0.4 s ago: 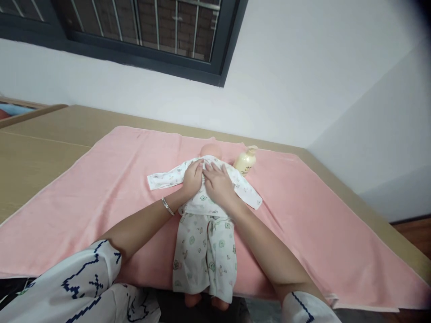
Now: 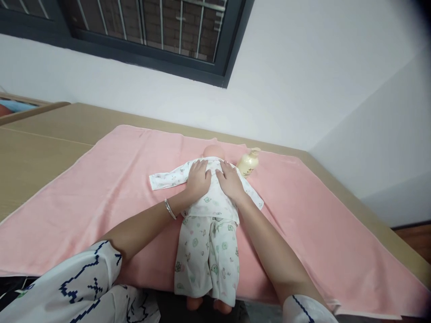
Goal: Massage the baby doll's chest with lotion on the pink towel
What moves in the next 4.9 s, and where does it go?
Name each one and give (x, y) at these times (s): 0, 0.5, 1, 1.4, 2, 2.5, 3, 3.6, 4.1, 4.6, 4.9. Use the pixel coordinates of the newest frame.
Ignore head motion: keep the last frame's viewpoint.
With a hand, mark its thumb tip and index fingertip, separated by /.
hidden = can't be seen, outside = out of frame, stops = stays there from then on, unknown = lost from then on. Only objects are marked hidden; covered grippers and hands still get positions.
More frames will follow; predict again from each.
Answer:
left hand: (208, 168)/(209, 160) (213, 176)/(212, 167) (213, 175)/(212, 167) (210, 167)/(209, 166) (212, 171)/(211, 165) (211, 171)/(209, 164) (210, 168)/(208, 164) (208, 166)/(207, 168) (210, 166)/(207, 163) (211, 169)/(210, 165) (212, 171)/(209, 162)
right hand: (217, 168)/(219, 160) (219, 168)/(220, 160) (218, 169)/(217, 161) (214, 174)/(214, 164) (217, 170)/(218, 161) (216, 172)/(215, 165) (218, 174)/(218, 173) (215, 175)/(214, 168) (215, 170)/(218, 161) stops

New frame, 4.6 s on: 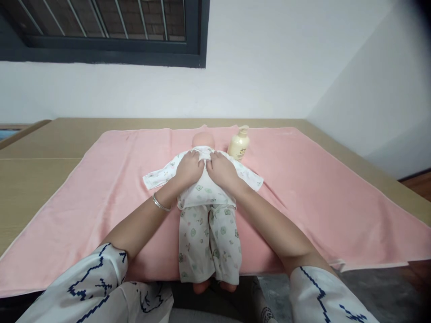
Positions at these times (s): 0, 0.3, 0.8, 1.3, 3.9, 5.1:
left hand: (201, 159)/(201, 155) (202, 160)/(199, 152) (200, 158)/(198, 150) (198, 156)/(198, 151) (199, 158)/(202, 152) (213, 128)/(228, 134)
right hand: (207, 160)/(208, 154) (207, 159)/(207, 151) (207, 160)/(205, 152) (208, 156)/(210, 148) (253, 141)/(234, 123) (247, 144)/(242, 127)

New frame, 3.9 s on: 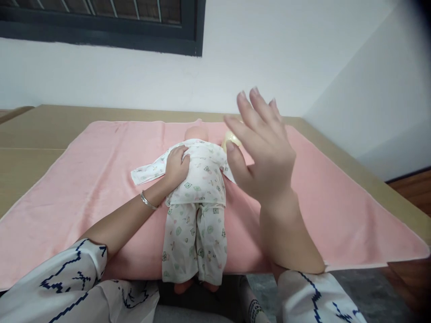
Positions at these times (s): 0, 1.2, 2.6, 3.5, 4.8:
left hand: (189, 153)/(192, 148) (204, 121)/(221, 129) (173, 150)/(208, 148) (189, 149)/(192, 144) (188, 152)/(189, 145)
right hand: (239, 137)/(221, 116) (240, 140)/(236, 122) (146, 230)/(150, 165) (197, 152)/(198, 145) (193, 160)/(196, 149)

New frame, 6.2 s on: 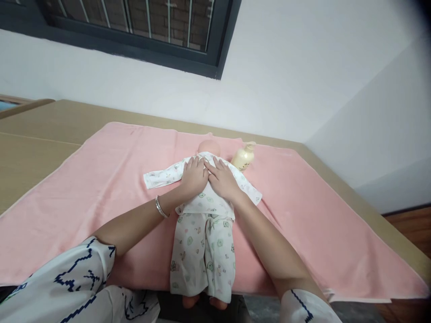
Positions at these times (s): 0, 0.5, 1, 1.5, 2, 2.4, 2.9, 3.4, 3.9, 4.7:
left hand: (204, 167)/(203, 158) (202, 164)/(206, 159) (205, 166)/(205, 158) (208, 172)/(209, 161) (203, 163)/(202, 156) (210, 175)/(209, 163) (208, 171)/(207, 162) (207, 168)/(205, 159) (203, 164)/(204, 158) (211, 173)/(210, 162)
right hand: (209, 173)/(204, 160) (210, 174)/(202, 164) (211, 169)/(205, 161) (212, 166)/(211, 158) (211, 169)/(211, 161) (214, 166)/(216, 158) (214, 165)/(215, 157) (213, 167)/(215, 161) (207, 172)/(208, 162) (216, 163)/(213, 156)

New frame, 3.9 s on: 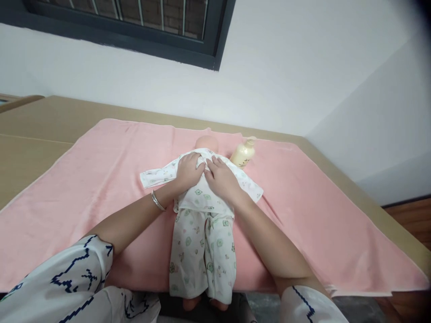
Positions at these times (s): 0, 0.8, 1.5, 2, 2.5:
left hand: (201, 162)/(202, 155) (210, 172)/(209, 159) (207, 165)/(206, 159) (205, 172)/(203, 162) (205, 167)/(203, 165)
right hand: (205, 170)/(207, 160) (215, 161)/(212, 154) (216, 163)/(213, 157) (212, 163)/(215, 155) (215, 162)/(212, 158)

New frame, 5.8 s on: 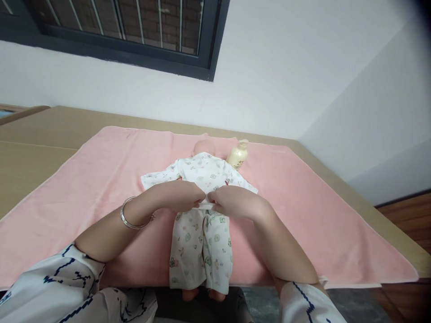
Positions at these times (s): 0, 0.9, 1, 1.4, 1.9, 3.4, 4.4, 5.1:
baby doll in white patterned pajamas: (203, 195) (203, 198) (203, 197) (203, 197) (203, 197) (203, 205) stops
left hand: (190, 200)/(188, 205) (199, 220)/(193, 220) (200, 219)/(197, 220) (204, 220)/(194, 217) (207, 219)/(199, 220) (222, 144)/(236, 160) unknown
right hand: (217, 206)/(219, 210) (201, 216)/(210, 219) (199, 216)/(209, 218) (202, 213)/(208, 218) (205, 209)/(211, 219) (211, 164)/(214, 142) unknown

